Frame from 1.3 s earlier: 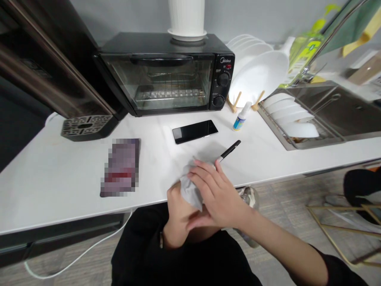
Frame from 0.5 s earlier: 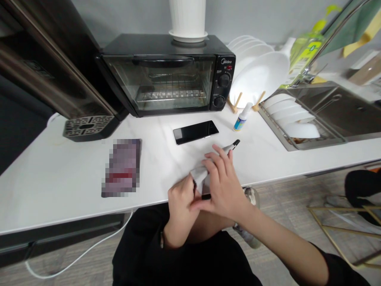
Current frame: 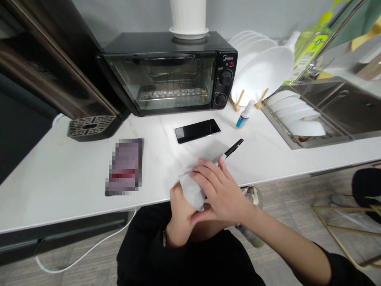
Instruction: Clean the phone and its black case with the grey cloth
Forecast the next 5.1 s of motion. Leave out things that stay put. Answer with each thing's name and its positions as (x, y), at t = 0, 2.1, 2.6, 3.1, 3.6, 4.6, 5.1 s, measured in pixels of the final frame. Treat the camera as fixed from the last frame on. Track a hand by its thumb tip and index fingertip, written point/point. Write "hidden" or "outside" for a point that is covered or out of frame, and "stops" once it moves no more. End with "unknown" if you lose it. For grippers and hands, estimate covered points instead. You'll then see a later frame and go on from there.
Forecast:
grey cloth: (193, 186) (193, 185) (190, 189) (200, 177) (227, 155) (215, 165) (194, 181)
black phone case: (221, 160) hidden (222, 160) (223, 164) (215, 166) (205, 173) (221, 161)
right hand: (194, 210)/(198, 167) (189, 209)/(197, 168) (190, 210)/(196, 168) (199, 201)/(204, 163) (216, 176)/(219, 147) (207, 187)/(213, 151) (197, 210)/(200, 162)

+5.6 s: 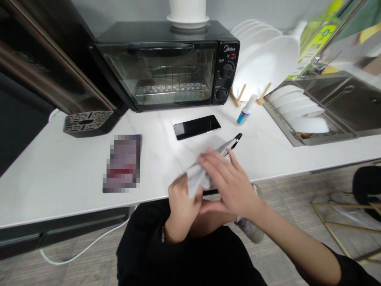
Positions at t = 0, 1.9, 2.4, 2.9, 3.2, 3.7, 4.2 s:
grey cloth: (198, 175) (224, 153) (204, 169) (217, 169) (207, 167) (211, 160) (214, 161)
black phone case: hidden (213, 164) (218, 158) (205, 171) (200, 172) (205, 169) (199, 172)
right hand: (199, 205)/(201, 158) (202, 190)/(210, 147) (200, 197)/(204, 152) (213, 176)/(209, 142) (193, 151)/(197, 150) (201, 155)/(200, 140) (236, 137)/(215, 124)

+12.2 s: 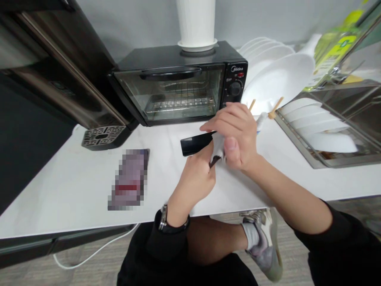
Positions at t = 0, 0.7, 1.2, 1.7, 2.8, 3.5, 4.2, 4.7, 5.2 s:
grey cloth: (218, 145) (215, 163) (211, 152) (203, 145) (219, 145) (212, 148) (206, 151) (193, 168) (186, 172)
black phone case: (214, 160) (213, 160) (212, 161) (202, 158) (225, 137) (200, 166) (202, 161) (195, 173) (217, 142)
left hand: (215, 160)/(222, 158) (211, 160)/(215, 156) (194, 161)/(199, 157) (194, 162)/(192, 158) (190, 173)/(196, 173) (192, 175)/(198, 168) (193, 172)/(197, 167) (192, 175)/(196, 177) (193, 175)/(195, 180)
right hand: (223, 150)/(197, 139) (228, 161)/(202, 150) (218, 144)/(191, 150) (203, 148)/(192, 154) (186, 175)/(180, 158) (194, 158)/(184, 149) (198, 144)/(190, 136) (194, 155)/(184, 154) (192, 159)/(183, 160)

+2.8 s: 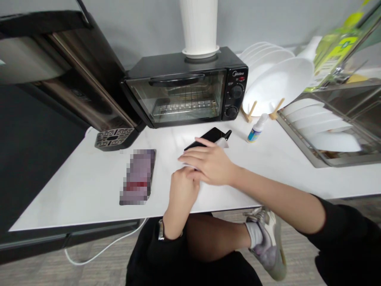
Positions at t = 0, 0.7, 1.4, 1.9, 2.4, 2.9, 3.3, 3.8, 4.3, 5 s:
grey cloth: (221, 144) (214, 147) (208, 150) (197, 165) (189, 170) (205, 155) (201, 158) (210, 154) (204, 159) (212, 153)
black phone case: (226, 137) (203, 165) (205, 160) (198, 171) (219, 141) (201, 164) (198, 167) (204, 161) (201, 165) (204, 162)
right hand: (190, 171)/(184, 157) (197, 156)/(188, 149) (200, 143)/(193, 136) (197, 154)/(188, 153) (195, 158)/(187, 158) (200, 146)/(195, 150) (199, 148)/(194, 151) (203, 143)/(196, 146) (201, 147)/(194, 149) (201, 143)/(196, 138)

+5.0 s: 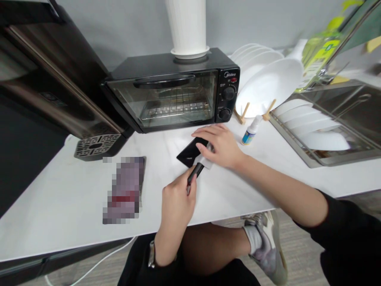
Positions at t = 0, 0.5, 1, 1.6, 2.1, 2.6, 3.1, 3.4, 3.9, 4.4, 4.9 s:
grey cloth: (207, 159) (207, 155) (198, 165) (197, 173) (198, 161) (202, 157) (205, 155) (193, 174) (190, 174) (192, 169) (201, 155)
black phone case: (198, 168) (200, 163) (194, 174) (190, 179) (195, 171) (198, 167) (198, 166) (189, 182) (187, 184) (188, 178) (196, 167)
left hand: (192, 177)/(194, 174) (192, 177)/(194, 172) (190, 179)/(194, 176) (190, 179)/(194, 178) (191, 178)/(195, 174) (191, 177)/(195, 172) (193, 177)/(195, 171) (190, 179)/(193, 181) (190, 179)/(192, 183) (190, 179)/(192, 182) (191, 177)/(194, 175)
right hand: (194, 148)/(189, 143) (200, 141)/(194, 146) (194, 153)/(189, 156) (191, 156)/(187, 158) (197, 148)/(192, 152) (199, 146)/(194, 151) (201, 142)/(196, 147) (189, 160)/(184, 163) (188, 159)/(185, 162) (190, 156)/(187, 161) (198, 143)/(193, 149)

